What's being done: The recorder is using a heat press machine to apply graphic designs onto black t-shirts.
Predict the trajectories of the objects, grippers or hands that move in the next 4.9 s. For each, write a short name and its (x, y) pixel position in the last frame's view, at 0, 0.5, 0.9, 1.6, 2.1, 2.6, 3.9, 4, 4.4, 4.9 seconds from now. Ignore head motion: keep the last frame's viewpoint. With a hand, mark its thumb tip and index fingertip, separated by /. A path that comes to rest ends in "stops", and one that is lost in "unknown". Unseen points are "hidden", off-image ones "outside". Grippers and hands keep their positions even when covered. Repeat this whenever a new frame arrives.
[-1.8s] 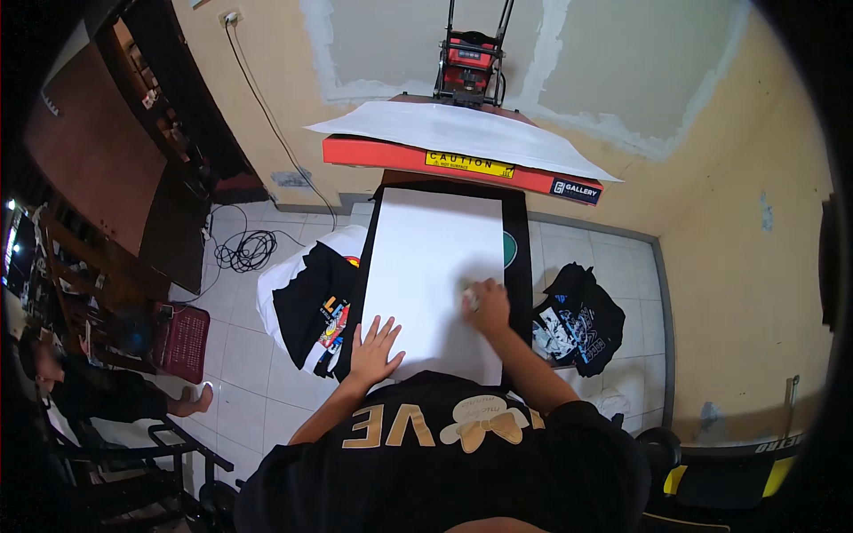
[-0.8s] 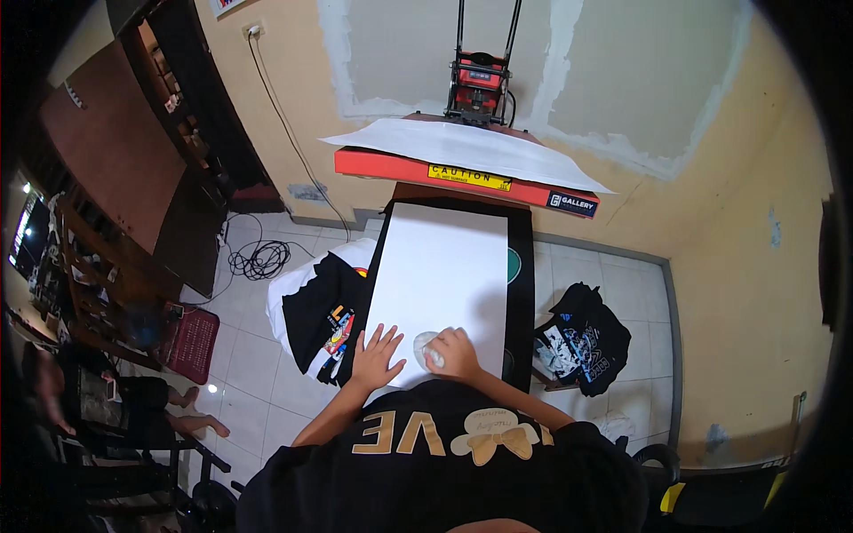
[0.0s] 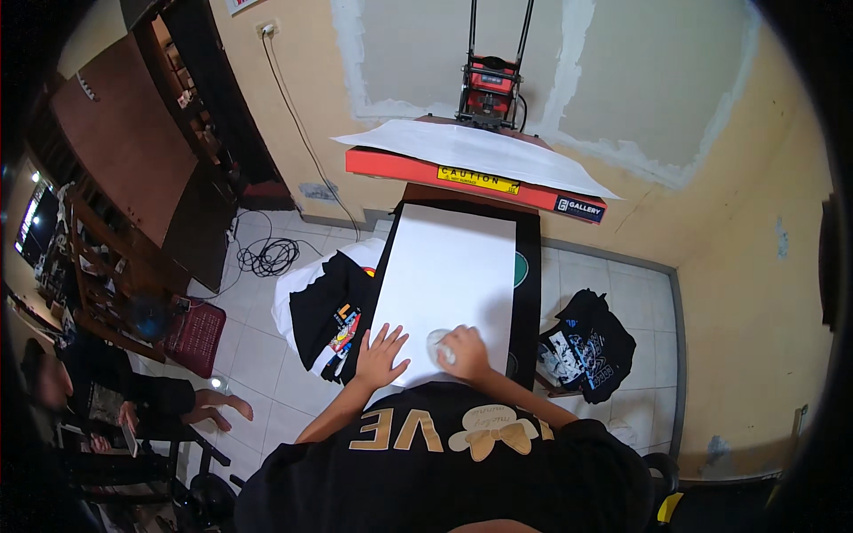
white cloth rubbing pad: (441, 348) (504, 304) (425, 349) (451, 320) (442, 337) (465, 362) (433, 316) (435, 314) (426, 341) (422, 268)
left hand: (408, 363)/(405, 338) (408, 363)/(406, 338) (406, 363)/(404, 338) (431, 351)/(428, 317) (444, 356)/(449, 338) (462, 385)/(469, 368) (434, 336)/(435, 318) (434, 330)/(435, 312) (423, 352)/(430, 333) (421, 280)/(421, 262)
right hand: (443, 352)/(446, 342) (500, 307)/(508, 301) (428, 351)/(432, 342) (443, 326)/(456, 308) (473, 349)/(477, 328) (474, 351)/(475, 330) (480, 349)/(480, 328) (480, 348)/(480, 328) (479, 350)/(476, 328) (484, 352)/(483, 330)

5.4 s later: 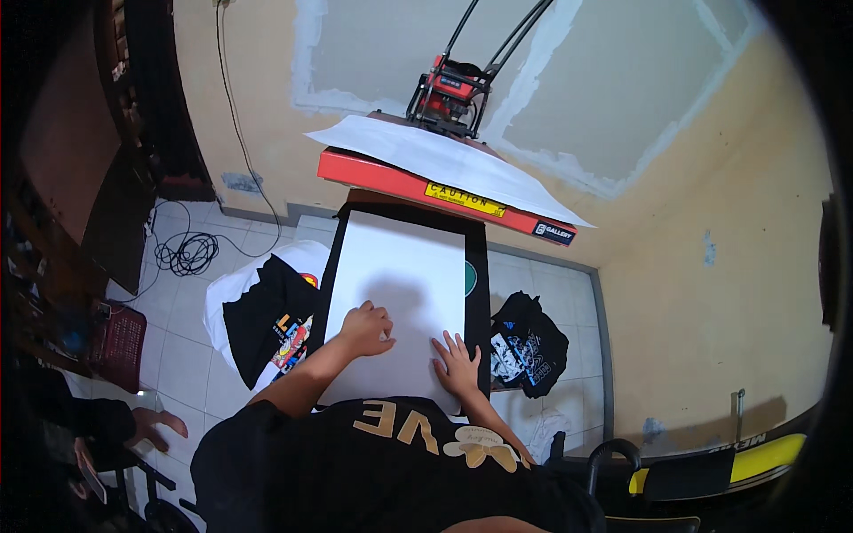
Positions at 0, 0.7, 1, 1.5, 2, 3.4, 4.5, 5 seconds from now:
white cloth rubbing pad: (384, 332) (424, 288) (431, 318) (376, 245) (374, 290) (374, 363) (400, 353) (431, 352)
left hand: (393, 344)/(383, 339) (431, 302)/(425, 293) (445, 350)/(444, 341) (379, 255)/(376, 249) (377, 299)/(374, 293) (383, 375)/(376, 372) (408, 366)/(404, 362) (435, 363)/(432, 357)

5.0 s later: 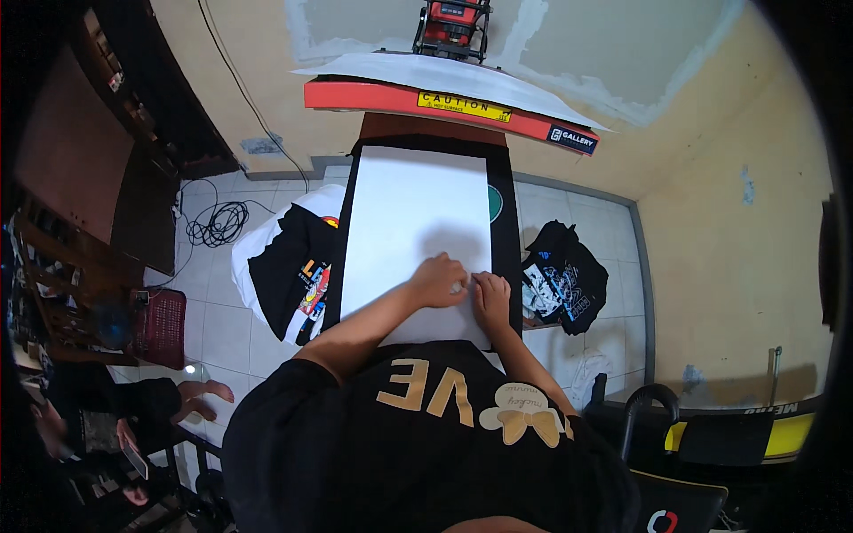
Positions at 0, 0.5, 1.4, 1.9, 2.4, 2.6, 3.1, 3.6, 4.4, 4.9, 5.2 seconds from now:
white cloth rubbing pad: (457, 284) (409, 258) (455, 215) (357, 202) (469, 187) (453, 175) (368, 255) (462, 253) (453, 302) (424, 321) (476, 303)
left hand: (462, 296)/(459, 289) (424, 266)/(419, 258) (366, 306)/(358, 281) (362, 311)/(354, 285) (369, 309)/(361, 285) (374, 309)/(368, 284) (366, 303)/(359, 279) (367, 303)/(361, 280) (358, 297)/(353, 277) (343, 294)/(351, 277) (344, 294)/(350, 278)
right hand: (476, 289)/(475, 278) (473, 292)/(476, 277) (457, 224)/(461, 204) (365, 214)/(360, 193) (464, 192)/(472, 171) (448, 178)/(459, 159) (376, 274)/(367, 254) (465, 272)/(462, 248) (468, 309)/(453, 304) (442, 328)/(427, 325) (493, 316)/(480, 301)

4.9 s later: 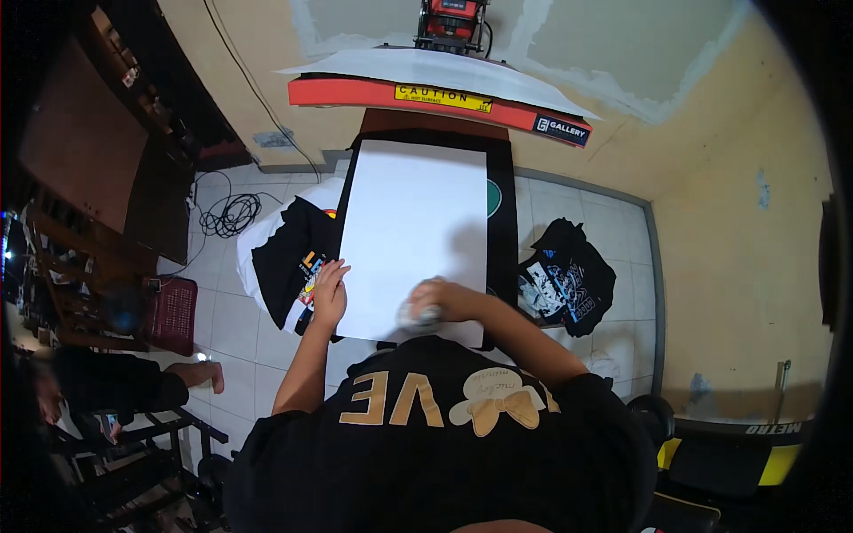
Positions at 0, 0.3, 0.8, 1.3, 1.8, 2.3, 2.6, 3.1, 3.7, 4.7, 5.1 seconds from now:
white cloth rubbing pad: (418, 316) (472, 300) (365, 307) (474, 252) (459, 166) (459, 64) (460, 60) (450, 52) (456, 44) stops
white cover sheet: (417, 233) (417, 233) (417, 233) (417, 233) (417, 233) (417, 233) (417, 233) (417, 233) (424, 229) (428, 40) (439, 78)
left hand: (339, 285)/(347, 270) (340, 286)/(346, 270) (337, 282)/(343, 265) (348, 279)/(349, 267) (352, 282)/(352, 271) (358, 281)/(358, 271) (365, 285)/(364, 273) (364, 286)/(362, 275) (362, 292)/(350, 265) (349, 282)/(351, 268) (352, 284)/(352, 267)
right hand: (434, 323)/(419, 319) (487, 313)/(473, 298) (381, 316)/(357, 305) (471, 267)/(475, 241) (457, 208)/(463, 188) (462, 66)/(452, 43) (465, 68)/(454, 46) (447, 44)/(441, 17) (462, 264)/(489, 239) (618, 173)/(598, 132) (468, 144)/(453, 110)

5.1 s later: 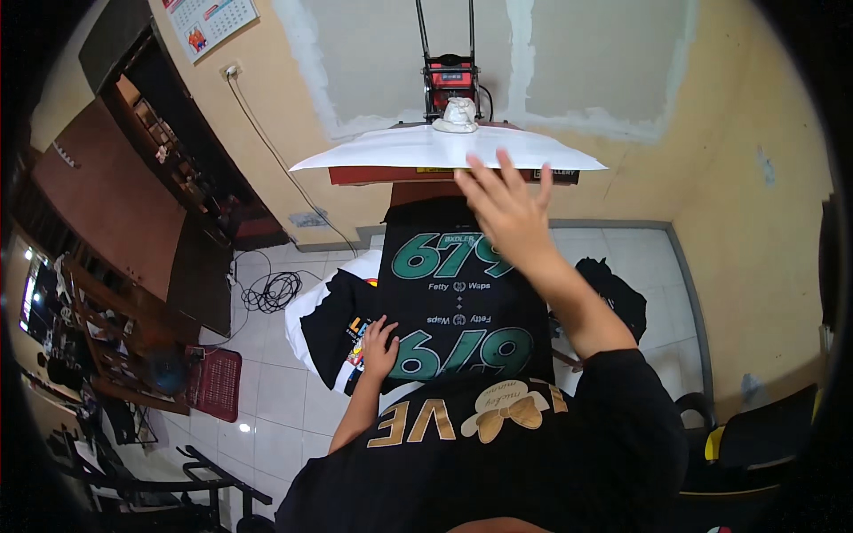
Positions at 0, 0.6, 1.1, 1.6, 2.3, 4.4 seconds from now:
black shirt with green 679 print: (460, 300) (463, 301) (461, 302) (453, 292) (456, 209) (460, 313)
left hand: (397, 341)/(395, 326) (397, 320)/(379, 297) (372, 283)/(381, 289) (284, 275)/(282, 267) (272, 198)/(267, 197) (412, 336)/(394, 315)
right hand: (480, 201)/(463, 175) (545, 292)/(554, 285) (549, 284)/(545, 288) (620, 254)/(632, 247) (639, 176)/(642, 167) (483, 274)/(508, 260)

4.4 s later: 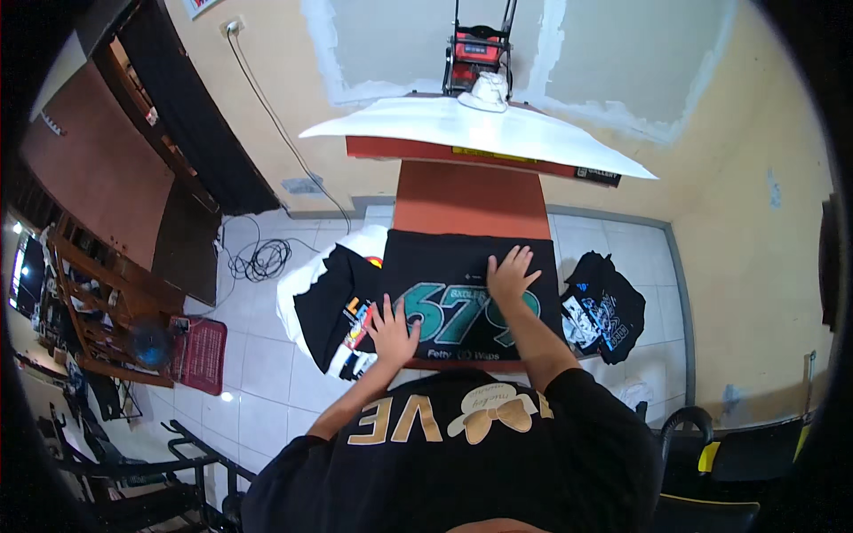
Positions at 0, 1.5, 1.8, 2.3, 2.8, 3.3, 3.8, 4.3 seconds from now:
left hand: (417, 324)/(399, 301) (412, 324)/(387, 301) (400, 323)/(369, 308) (388, 319)/(357, 316) (384, 321)/(354, 317) (384, 321)/(355, 315) (384, 316)/(352, 310) (348, 340)/(367, 349)
right hand: (493, 261)/(520, 248) (459, 357)/(445, 334) (521, 333)/(517, 307) (531, 290)/(551, 272) (522, 294)/(549, 276) (529, 273)/(549, 259) (533, 334)/(548, 314) (544, 348)/(544, 361)

